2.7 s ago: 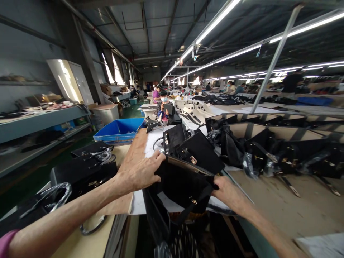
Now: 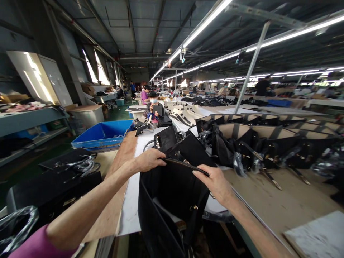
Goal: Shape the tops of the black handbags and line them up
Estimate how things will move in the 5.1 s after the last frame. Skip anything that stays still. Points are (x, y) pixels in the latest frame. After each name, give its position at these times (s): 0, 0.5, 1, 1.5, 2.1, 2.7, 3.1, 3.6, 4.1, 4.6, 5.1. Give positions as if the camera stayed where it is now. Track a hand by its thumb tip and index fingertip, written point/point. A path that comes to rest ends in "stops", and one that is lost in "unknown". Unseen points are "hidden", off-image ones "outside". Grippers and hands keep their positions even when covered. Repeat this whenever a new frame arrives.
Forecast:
black handbag: (173, 201) (173, 201) (171, 202) (169, 201) (172, 206) (171, 204) (171, 203) (160, 213) (163, 223) (156, 215) (159, 207)
left hand: (165, 164)/(162, 167) (165, 166)/(163, 168) (164, 163)/(165, 165) (163, 162)/(165, 165) (166, 160)/(166, 164) (165, 161)/(165, 165) (164, 162)/(166, 165) (163, 162)/(167, 154) outside/(125, 210) (136, 193)/(140, 177) (153, 184)/(154, 178)
right hand: (195, 171)/(195, 175) (188, 169)/(193, 176) (176, 166)/(181, 172) (167, 162)/(168, 165) (200, 182)/(200, 185) (199, 174)/(199, 180) (184, 170)/(191, 179) (172, 173)/(173, 175) (163, 172)/(161, 170) (180, 176)/(183, 184) (182, 173)/(184, 179)

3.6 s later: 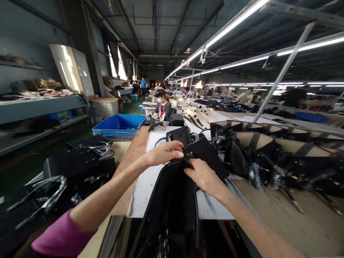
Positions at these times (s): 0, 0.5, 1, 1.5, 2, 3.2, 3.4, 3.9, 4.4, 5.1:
black handbag: (173, 204) (176, 214) (172, 204) (173, 198) (172, 198) (178, 194) (179, 195) (179, 198) (179, 198) (177, 196)
left hand: (182, 158)/(185, 151) (150, 245)/(147, 194) (156, 181)/(160, 167) (169, 176)/(171, 171) (171, 181)/(173, 169) (184, 176)/(180, 171) (177, 172)/(182, 174) (187, 174)/(187, 171) (186, 168)/(186, 171) (184, 167)/(183, 168)
right hand: (188, 170)/(188, 172) (179, 168)/(176, 166) (196, 175)/(198, 182) (197, 172)/(199, 178) (198, 172)/(201, 180) (201, 172)/(202, 179) (201, 174)/(201, 177) (201, 175)/(198, 174) (200, 179)/(198, 174) (199, 172)/(196, 172)

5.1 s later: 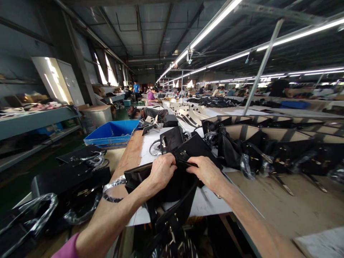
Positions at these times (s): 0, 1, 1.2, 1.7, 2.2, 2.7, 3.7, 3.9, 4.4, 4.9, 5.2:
black handbag: (169, 196) (170, 193) (169, 193) (168, 191) (161, 194) (162, 193) (163, 197) (163, 198) (164, 195) (165, 192) (167, 194)
left hand: (175, 167)/(174, 168) (175, 164)/(172, 162) (173, 164)/(174, 157) (156, 176)/(156, 156) (138, 174)/(141, 169) (135, 173)/(140, 170) (138, 167)/(149, 163) (147, 164)/(151, 165) (141, 157)/(144, 159) (144, 174)/(148, 171) (148, 175)/(149, 170)
right hand: (188, 169)/(187, 170) (183, 165)/(180, 165) (183, 165)/(180, 166) (180, 164)/(176, 166) (175, 166)/(174, 169) (174, 167)/(176, 171) (175, 169)/(175, 173) (175, 169)/(176, 174) (176, 166)/(177, 171) stops

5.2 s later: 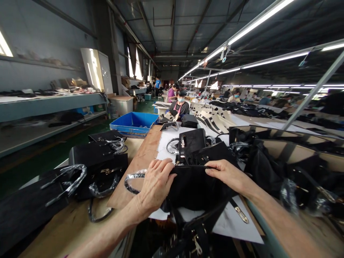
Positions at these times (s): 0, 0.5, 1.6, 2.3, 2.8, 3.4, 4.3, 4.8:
black handbag: (193, 201) (195, 202) (183, 201) (185, 202) (185, 202) (190, 200) (193, 201) (188, 215)
left hand: (174, 174)/(175, 170) (177, 171)/(177, 176) (162, 174)/(166, 165) (165, 169)/(168, 168) (166, 170)/(166, 173) (191, 169)/(193, 170) (194, 170)/(194, 170) (188, 176)/(189, 181)
right hand: (206, 171)/(205, 176) (207, 173)/(206, 178) (185, 173)/(182, 174) (192, 171)/(195, 177) (193, 168)/(199, 176) (204, 176)/(200, 173) (224, 192)/(224, 167) (227, 179)/(223, 181)

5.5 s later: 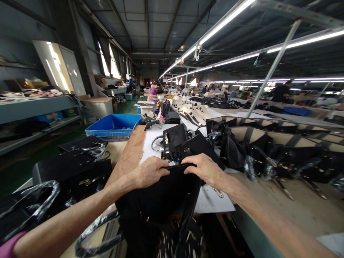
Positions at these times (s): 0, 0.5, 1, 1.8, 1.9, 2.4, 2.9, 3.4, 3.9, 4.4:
black handbag: (160, 204) (162, 207) (163, 208) (162, 211) (162, 211) (169, 214) (174, 225) (197, 228) (194, 183) (190, 187)
left hand: (167, 171)/(167, 177) (179, 180)/(174, 169) (179, 168)/(177, 173) (165, 173)/(162, 176) (164, 173)/(161, 176) (160, 180)/(154, 185) (138, 207)/(132, 220) (180, 180)/(171, 171) (159, 184)/(157, 168) (157, 160)/(161, 161)
right hand: (185, 170)/(181, 168) (184, 164)/(183, 168) (184, 167)/(180, 167) (177, 169)/(181, 171) (176, 169)/(179, 171) (197, 170)/(201, 175) (200, 173)/(200, 173) (187, 177)/(184, 174) (222, 176)/(225, 184) unknown

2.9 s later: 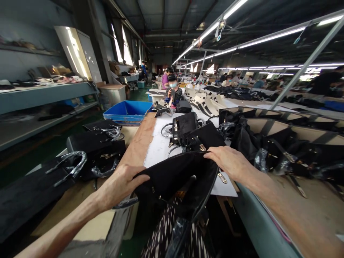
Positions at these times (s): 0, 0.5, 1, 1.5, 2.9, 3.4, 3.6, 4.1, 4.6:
black handbag: (177, 192) (198, 191) (200, 164) (195, 168) (198, 169) (201, 171) (202, 170) (198, 169) (196, 168)
left hand: (148, 173)/(143, 183) (187, 149)/(179, 144) (167, 160)/(166, 148) (166, 141)/(169, 143) (173, 142)/(176, 142) (191, 149)/(199, 144) (194, 148)/(194, 147) (188, 143)/(188, 145) (186, 142)/(194, 136)
right hand: (206, 155)/(206, 156) (193, 154)/(191, 152) (228, 161)/(231, 169) unknown

